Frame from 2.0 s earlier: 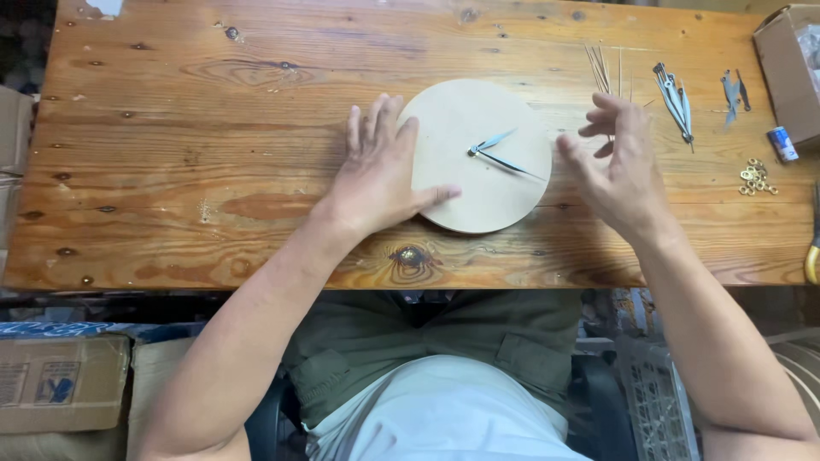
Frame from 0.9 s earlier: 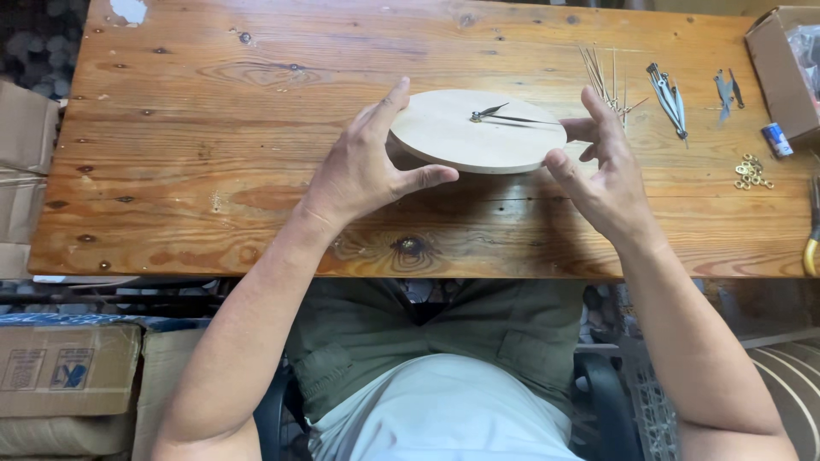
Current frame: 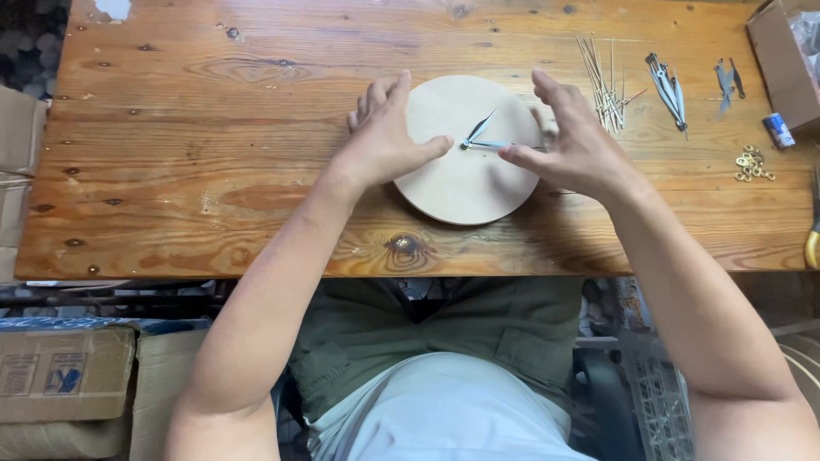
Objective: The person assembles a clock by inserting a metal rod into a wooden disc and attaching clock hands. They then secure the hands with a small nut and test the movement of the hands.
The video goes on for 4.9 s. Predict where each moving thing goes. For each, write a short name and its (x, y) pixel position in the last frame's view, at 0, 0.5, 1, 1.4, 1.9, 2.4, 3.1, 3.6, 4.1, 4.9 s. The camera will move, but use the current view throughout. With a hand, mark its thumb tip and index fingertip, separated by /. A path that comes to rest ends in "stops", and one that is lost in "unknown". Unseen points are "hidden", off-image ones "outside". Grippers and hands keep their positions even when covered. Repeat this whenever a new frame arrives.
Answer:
long metal minute hand: (491, 146) (499, 147) (500, 147) (502, 147) (502, 147) (502, 148) (501, 148) (504, 145) (492, 127) (490, 123)
left hand: (455, 142)/(406, 73) (465, 144)/(407, 57) (468, 144)/(410, 56) (476, 144)/(412, 57) (476, 144)/(413, 58) (478, 144)/(412, 57) (475, 145)/(411, 59) (475, 144)/(414, 60) (445, 164)/(404, 115) (451, 158)/(451, 154)
right hand: (505, 154)/(535, 75) (478, 140)/(496, 74) (473, 141)/(492, 72) (469, 143)/(484, 73) (467, 143)/(481, 75) (468, 144)/(480, 77) (468, 143)/(479, 81) (470, 142)/(478, 78) (498, 153)/(496, 145) (483, 162)/(470, 154)

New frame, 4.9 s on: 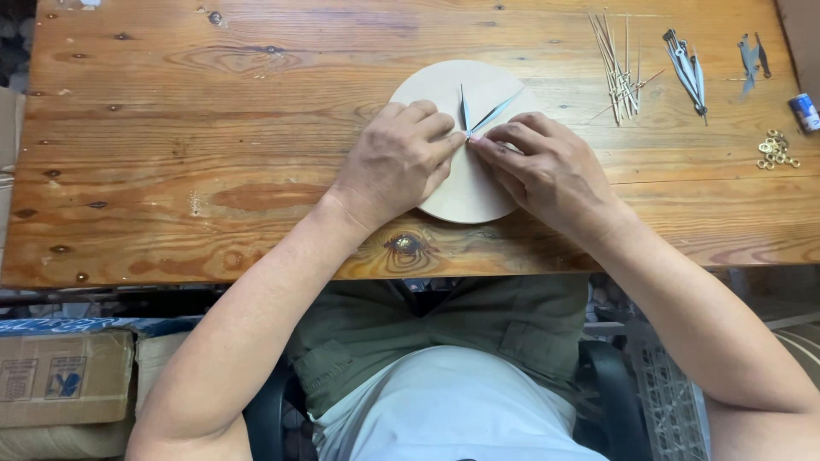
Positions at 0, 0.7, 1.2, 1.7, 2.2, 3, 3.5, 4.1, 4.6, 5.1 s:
round wooden clock disc: (466, 141) (465, 140) (459, 136) (464, 138) (467, 141) (461, 145) (439, 159) stops
long metal minute hand: (495, 113) (498, 117) (497, 127) (496, 112) (492, 113) (490, 110) (478, 139) (478, 138) (477, 148) (480, 149)
short metal hour hand: (464, 110) (464, 110) (464, 110) (482, 113) (485, 118) (476, 118) (464, 141) (463, 142) (462, 151) (465, 153)
left hand: (453, 151)/(453, 146) (482, 173)/(457, 90) (469, 172)/(476, 75) (460, 160)/(488, 69) (461, 149)/(491, 69) (391, 212)/(365, 74) (350, 201)/(335, 80) (355, 206)/(353, 123) (381, 180)/(390, 127) (478, 163)/(476, 128)
right hand: (487, 155)/(473, 146) (517, 133)/(529, 88) (516, 134)/(525, 113) (517, 104)/(527, 87) (514, 99)/(522, 81) (561, 113)/(570, 112) (545, 161)/(537, 150) (535, 169)/(532, 151) (524, 183)/(522, 171) (523, 154)/(525, 133)

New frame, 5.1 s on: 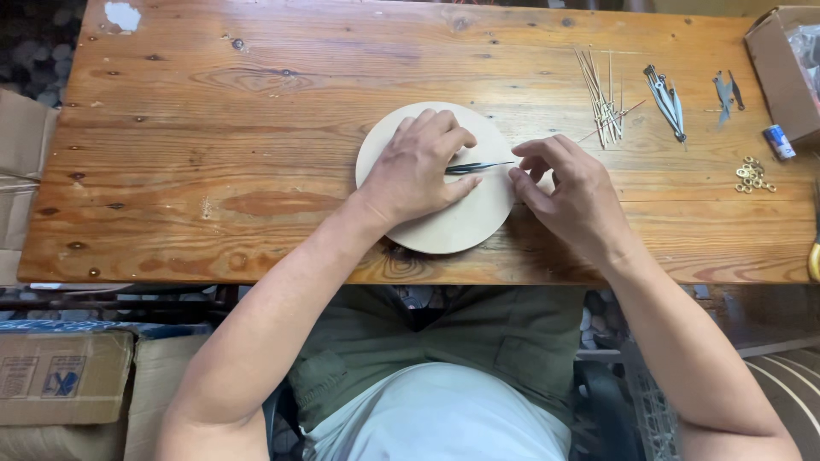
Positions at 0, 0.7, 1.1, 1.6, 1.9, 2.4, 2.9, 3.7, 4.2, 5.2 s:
left hand: (474, 180)/(472, 148) (494, 166)/(486, 167) (493, 168)/(487, 169) (493, 167)/(490, 165) (459, 184)/(457, 146) (446, 185)/(448, 152) (461, 175)/(458, 168) stops
right hand: (515, 172)/(516, 153) (509, 168)/(507, 158) (513, 168)/(508, 160) (511, 167)/(512, 150) (513, 176)/(519, 150) (519, 191)/(504, 182) (514, 193)/(478, 179) stops

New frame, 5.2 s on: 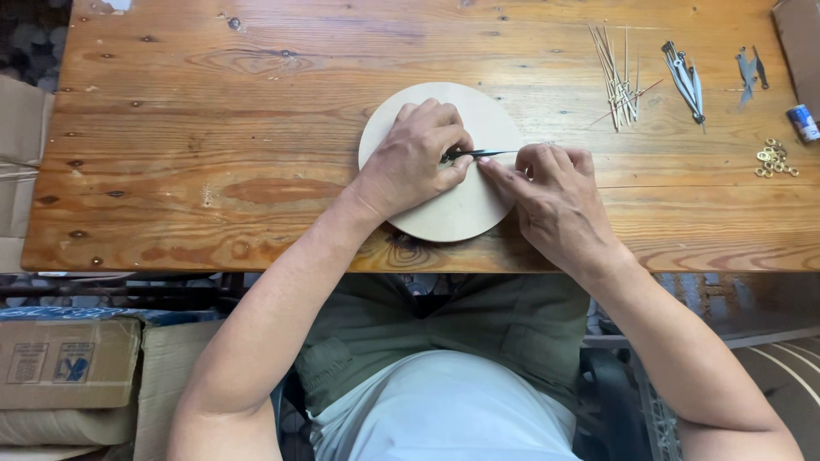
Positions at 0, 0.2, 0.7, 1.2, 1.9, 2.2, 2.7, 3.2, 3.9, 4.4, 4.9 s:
long metal minute hand: (479, 154) (480, 153) (479, 153) (481, 152) (493, 138) (493, 142) (495, 144) (487, 144) stops
short metal hour hand: hidden hidden (465, 156) (467, 155) (477, 143) (477, 146) (478, 148) (472, 149) hidden hidden hidden
left hand: (469, 158)/(463, 156) (470, 160)/(462, 158) (467, 165)/(466, 154) (401, 243)/(375, 118) (404, 215)/(349, 98) (404, 215)/(350, 103) (404, 228)/(363, 120) (413, 255)/(389, 146) (488, 165)/(481, 149) stops
right hand: (518, 181)/(486, 163) (516, 184)/(485, 164) (517, 192)/(487, 163) (510, 217)/(529, 175) (539, 180)/(551, 160) (538, 182)/(554, 163) (537, 179)/(552, 166) (531, 187)/(536, 169) (545, 190)/(516, 172) (543, 184)/(508, 166) (539, 188)/(506, 164)

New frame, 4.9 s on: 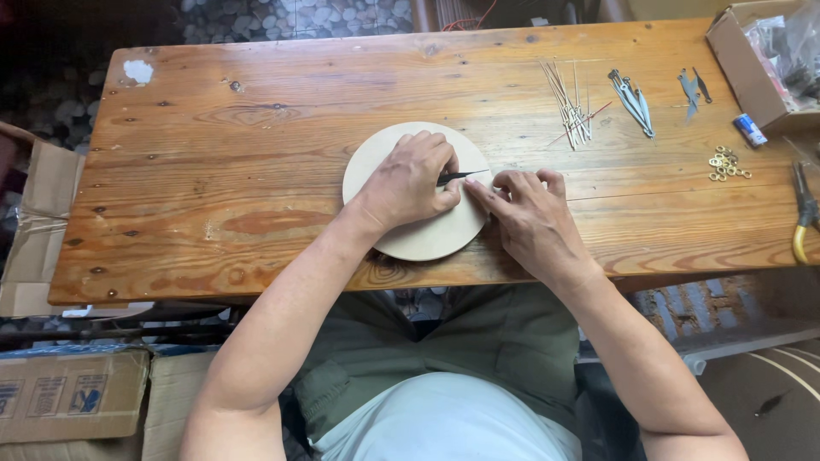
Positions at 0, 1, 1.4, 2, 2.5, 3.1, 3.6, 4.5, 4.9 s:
left hand: (456, 184)/(450, 175) (461, 184)/(450, 178) (459, 183)/(450, 179) (459, 185)/(452, 177) (454, 191)/(448, 177) (377, 269)/(350, 165) (370, 234)/(333, 173) (371, 236)/(340, 179) (369, 235)/(341, 178)
right hand: (503, 205)/(470, 186) (499, 204)/(468, 186) (498, 204)/(469, 187) (499, 207)/(473, 187) (500, 215)/(477, 191) (492, 215)/(488, 188) (497, 187)/(502, 169) (497, 195)/(506, 176) (497, 194)/(509, 179)

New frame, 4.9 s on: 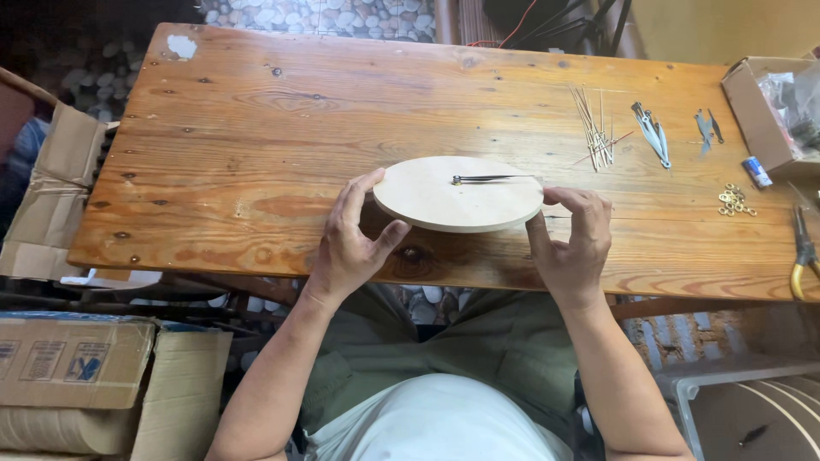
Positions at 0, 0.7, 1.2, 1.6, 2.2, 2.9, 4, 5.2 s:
left hand: (410, 227)/(383, 171) (407, 225)/(381, 168) (414, 224)/(384, 165) (433, 247)/(394, 177) (434, 253)/(401, 178) (412, 232)/(404, 176) (461, 180)/(459, 171) (399, 174)/(394, 158)
right hand: (531, 203)/(547, 189) (529, 199)/(542, 183) (531, 202)/(541, 187) (544, 197)/(534, 189) (534, 198)/(528, 190) (527, 200)/(528, 189) (526, 199)/(531, 188) (605, 161)/(602, 158)

